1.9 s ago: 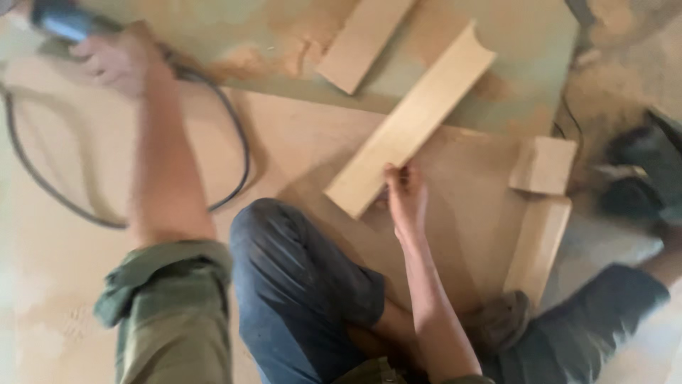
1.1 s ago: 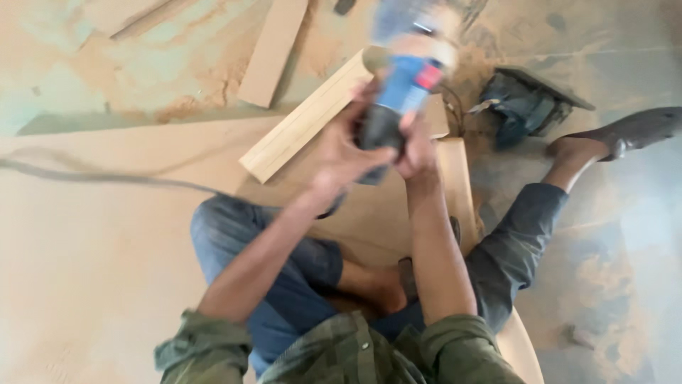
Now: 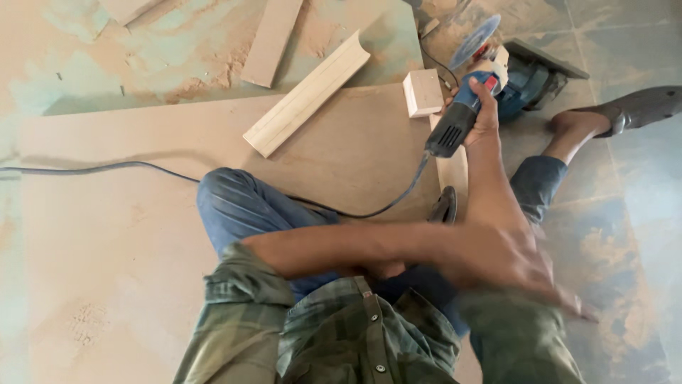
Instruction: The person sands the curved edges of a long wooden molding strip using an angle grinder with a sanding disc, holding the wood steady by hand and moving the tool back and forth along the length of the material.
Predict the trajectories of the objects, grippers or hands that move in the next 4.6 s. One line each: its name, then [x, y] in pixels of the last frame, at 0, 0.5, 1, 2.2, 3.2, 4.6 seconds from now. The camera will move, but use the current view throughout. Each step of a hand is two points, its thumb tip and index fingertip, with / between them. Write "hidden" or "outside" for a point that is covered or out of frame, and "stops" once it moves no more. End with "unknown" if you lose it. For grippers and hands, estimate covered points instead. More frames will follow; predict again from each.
blue angle grinder with sanding disc: [474, 94] [486, 162] [479, 181] [453, 168] [445, 149] [452, 124]
long wooden molding strip with notched end: [307, 95] [307, 95] [332, 89] [376, 62] [362, 59] [355, 58]
left hand: [491, 320]/[568, 321] [368, 191]/[366, 140] [311, 143]/[288, 119] [330, 97]/[332, 83] [296, 60]/[300, 84] [298, 69]/[299, 92]
right hand: [473, 81]/[460, 91] [522, 147]/[489, 141] [513, 172]/[484, 162] [485, 157]/[455, 155] [443, 137]/[446, 141] [436, 132]/[466, 107]

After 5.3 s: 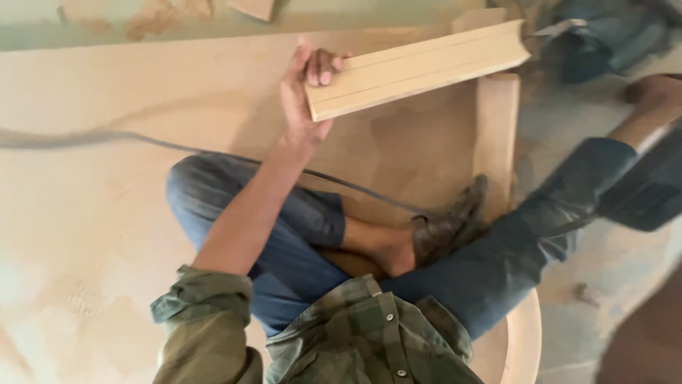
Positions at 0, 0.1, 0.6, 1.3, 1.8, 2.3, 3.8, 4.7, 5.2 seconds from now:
blue angle grinder with sanding disc: [652, 181] outside [569, 204] [432, 178] [391, 164] [542, 136] [592, 128] [406, 174] [585, 132]
long wooden molding strip with notched end: [418, 70] [417, 70] [416, 63] [415, 54] [422, 48] [430, 62] [429, 63] [428, 56] [426, 71]
left hand: [301, 41]/[308, 79] [301, 40]/[308, 79] [302, 34]/[312, 80] [298, 21]/[305, 64] [299, 23]/[303, 62] [305, 28]/[306, 69] [303, 31]/[305, 73] [310, 33]/[312, 74] [306, 38]/[306, 81]
right hand: [648, 123]/[638, 123] [673, 121]/[663, 119] [556, 207]/[564, 179] [406, 192]/[428, 164] [367, 178]/[398, 142] [509, 148]/[539, 130] [552, 137]/[576, 118] [381, 184]/[409, 147] [548, 143]/[571, 124]

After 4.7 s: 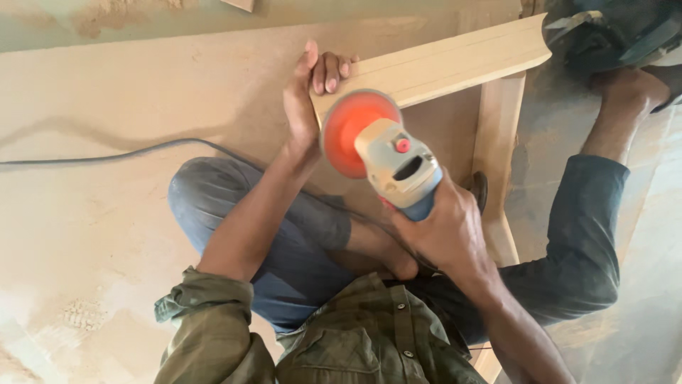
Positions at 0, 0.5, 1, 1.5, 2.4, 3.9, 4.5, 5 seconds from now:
blue angle grinder with sanding disc: [410, 192] [581, 142] [471, 174] [437, 184] [440, 190] [411, 203] [572, 138] [476, 176]
long wooden molding strip with notched end: [433, 68] [428, 81] [430, 72] [429, 75] [435, 73] [436, 75] [436, 82] [435, 76]
left hand: [307, 42]/[310, 85] [303, 46]/[303, 92] [304, 47]/[306, 87] [308, 50]/[310, 90] [312, 50]/[317, 92] [318, 54]/[321, 96] [312, 58]/[317, 99] [316, 54]/[321, 95]
right hand: [386, 203]/[413, 164] [545, 152]/[567, 133] [442, 183]/[470, 156] [411, 195]/[436, 159] [414, 202]/[439, 169] [386, 212]/[415, 172] [544, 149]/[565, 128] [446, 188]/[470, 160]

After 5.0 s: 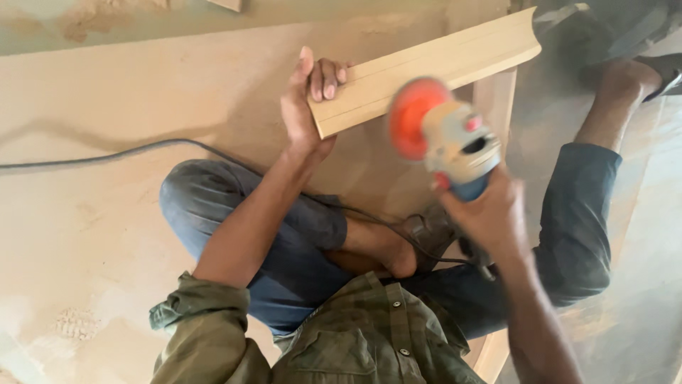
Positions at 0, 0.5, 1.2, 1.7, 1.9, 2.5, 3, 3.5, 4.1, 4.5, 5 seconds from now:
blue angle grinder with sanding disc: [467, 171] [425, 190] [560, 133] [404, 206] [416, 194] [573, 120] [456, 180] [432, 187] [579, 112] [477, 167] [429, 187]
right hand: [437, 183]/[461, 155] [400, 201]/[426, 161] [531, 143]/[548, 121] [379, 216]/[407, 177] [391, 206]/[418, 166] [543, 130]/[560, 112] [427, 190]/[451, 161] [407, 199]/[433, 159] [544, 126]/[560, 108] [447, 179]/[470, 152] [404, 200]/[429, 165]

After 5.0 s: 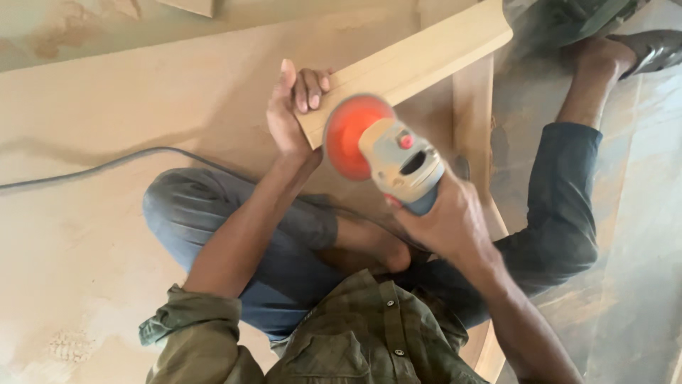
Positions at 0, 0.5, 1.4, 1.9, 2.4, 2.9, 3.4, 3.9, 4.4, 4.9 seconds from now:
blue angle grinder with sanding disc: [413, 186] [540, 104] [400, 204] [479, 144] [557, 103] [410, 194] [452, 157] [569, 97] [516, 170] [434, 200]
right hand: [390, 200]/[412, 163] [510, 120]/[528, 99] [378, 217]/[401, 177] [453, 161]/[473, 131] [526, 116]/[539, 97] [387, 206]/[409, 170] [429, 172]/[448, 140] [541, 113]/[554, 94] [484, 184]/[500, 159] [405, 213]/[423, 187]

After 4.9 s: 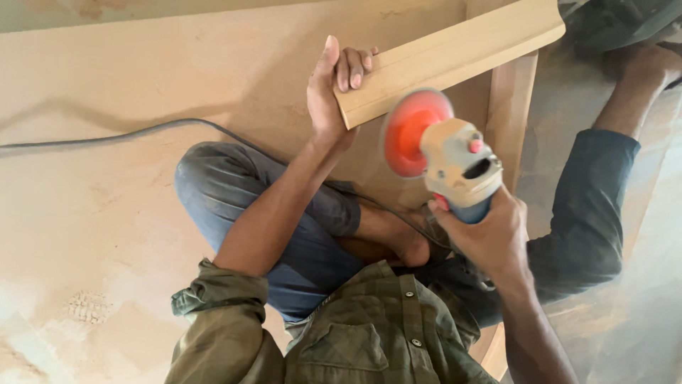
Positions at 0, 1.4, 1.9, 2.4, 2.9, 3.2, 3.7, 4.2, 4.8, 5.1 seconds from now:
blue angle grinder with sanding disc: [467, 192] [614, 109] [627, 170] [594, 174] [560, 176] [576, 179] [555, 181] [446, 187] [642, 67] [650, 86]
long wooden molding strip with notched end: [450, 55] [463, 65] [466, 62] [455, 45] [468, 55] [464, 71] [452, 36] [463, 34] [460, 46] [469, 65]
left hand: [327, 38]/[335, 84] [329, 46]/[337, 94] [345, 43]/[349, 94] [302, 36]/[324, 70] [390, 73]/[380, 46] [389, 85]/[375, 85] [386, 52]/[384, 76] [385, 58]/[375, 88] [394, 57]/[386, 87] [396, 70]/[380, 96]
right hand: [436, 203]/[455, 178] [577, 123]/[596, 107] [594, 169]/[611, 158] [562, 177]/[582, 159] [524, 181]/[544, 157] [540, 182]/[558, 158] [517, 187]/[544, 159] [423, 199]/[449, 155] [601, 83]/[630, 54] [608, 110]/[633, 83]

